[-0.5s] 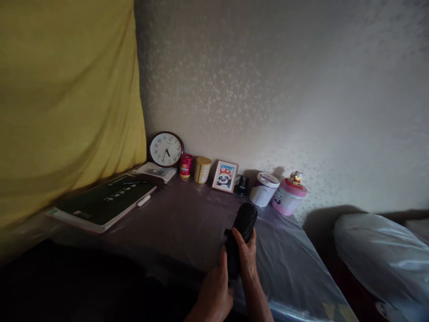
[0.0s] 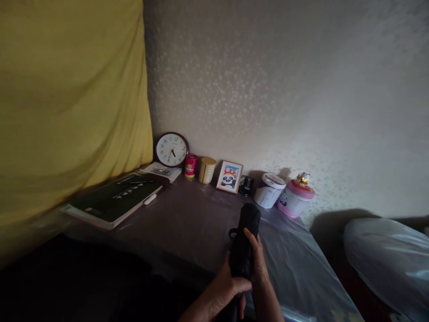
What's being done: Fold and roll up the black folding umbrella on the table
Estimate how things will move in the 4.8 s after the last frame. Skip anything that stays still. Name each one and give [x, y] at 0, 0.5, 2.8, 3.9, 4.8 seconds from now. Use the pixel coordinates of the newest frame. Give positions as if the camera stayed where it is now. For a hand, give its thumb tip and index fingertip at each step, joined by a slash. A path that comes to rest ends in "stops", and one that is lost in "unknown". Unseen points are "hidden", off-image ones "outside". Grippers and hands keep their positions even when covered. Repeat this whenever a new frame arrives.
black folding umbrella: [244, 241] [244, 241] [243, 241] [238, 246] [236, 246]
left hand: [252, 285]/[245, 252] [243, 286]/[231, 243] [240, 273]/[232, 240] [225, 275]/[233, 243] [223, 276]/[234, 249]
right hand: [247, 230]/[245, 228] [242, 230]/[247, 224] [243, 233]/[237, 231] [243, 249]/[243, 243] [241, 246]/[236, 243]

